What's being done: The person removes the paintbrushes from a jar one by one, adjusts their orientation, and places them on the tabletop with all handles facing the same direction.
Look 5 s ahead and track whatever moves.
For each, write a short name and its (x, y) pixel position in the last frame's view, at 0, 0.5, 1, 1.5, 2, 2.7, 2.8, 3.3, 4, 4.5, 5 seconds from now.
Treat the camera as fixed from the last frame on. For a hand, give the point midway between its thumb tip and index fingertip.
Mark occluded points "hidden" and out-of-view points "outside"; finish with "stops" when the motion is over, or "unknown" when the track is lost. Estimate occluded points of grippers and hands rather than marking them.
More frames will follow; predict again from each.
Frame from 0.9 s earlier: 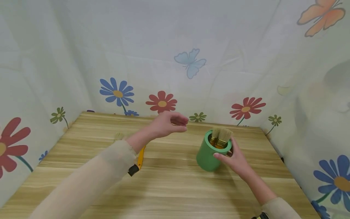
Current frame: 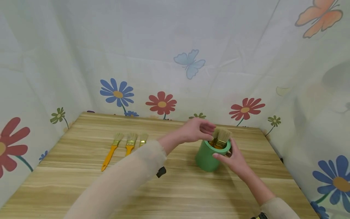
wide paintbrush with orange handle: (221, 142) (221, 142) (223, 142) (224, 141) (223, 142) (221, 133) (220, 130) (209, 116) (185, 126) (169, 140) (160, 151)
left hand: (210, 133) (213, 131) (217, 134) (221, 136) (221, 133) (220, 119) (218, 116) (206, 101) (185, 109) (171, 121) (163, 129)

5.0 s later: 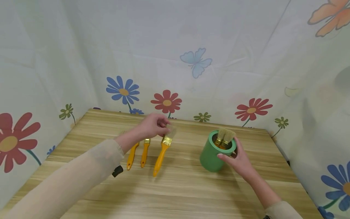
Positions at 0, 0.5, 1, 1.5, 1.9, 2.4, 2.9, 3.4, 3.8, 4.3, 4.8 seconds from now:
wide paintbrush with orange handle: (164, 149) (160, 149) (160, 147) (160, 146) (159, 147) (159, 148) (161, 140) stops
left hand: (167, 128) (162, 128) (161, 127) (159, 128) (158, 130) (157, 132) (155, 129) (163, 116) (181, 116) (197, 123) (208, 127)

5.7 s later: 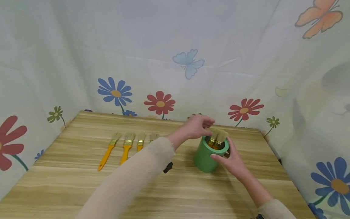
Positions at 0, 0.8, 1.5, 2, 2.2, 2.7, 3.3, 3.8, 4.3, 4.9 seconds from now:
narrow paintbrush with orange handle: (212, 140) (212, 141) (212, 140) (212, 141) (212, 141) (211, 137) (211, 128) (208, 117) (192, 113) (178, 122)
left hand: (209, 127) (214, 131) (212, 130) (213, 131) (214, 131) (210, 127) (209, 111) (203, 99) (187, 95) (174, 103)

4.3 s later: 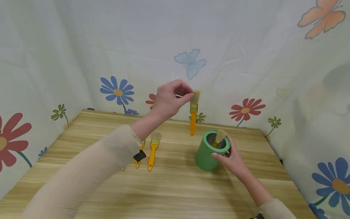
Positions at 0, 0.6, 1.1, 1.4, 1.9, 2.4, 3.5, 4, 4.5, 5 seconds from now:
narrow paintbrush with orange handle: (194, 113) (174, 120) (170, 134) (166, 142) (162, 151) (162, 156) (163, 153) (164, 151) (165, 151) (164, 154)
left hand: (189, 95) (175, 103) (171, 115) (169, 122) (165, 130) (164, 132) (165, 132) (164, 132) (164, 131) (166, 126)

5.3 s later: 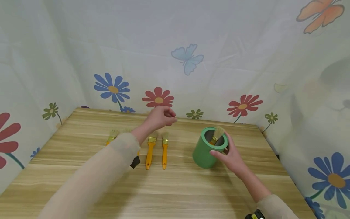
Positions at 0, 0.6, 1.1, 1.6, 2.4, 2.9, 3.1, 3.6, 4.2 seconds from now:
left hand: (173, 118) (195, 119) (208, 125) (211, 126) (215, 128) (216, 129) (217, 129) (218, 131) (219, 135)

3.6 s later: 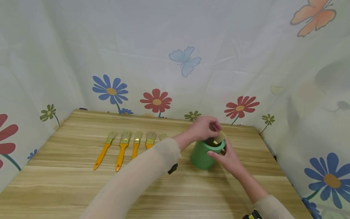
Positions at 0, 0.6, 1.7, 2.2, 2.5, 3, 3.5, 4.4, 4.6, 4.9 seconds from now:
narrow paintbrush with orange handle: (217, 141) (217, 140) (212, 132) (207, 121) (200, 114) (183, 115) (174, 128) (176, 142) (177, 145) (177, 147)
left hand: (216, 132) (216, 135) (212, 119) (204, 104) (196, 97) (179, 98) (171, 112) (174, 124) (174, 126) (174, 128)

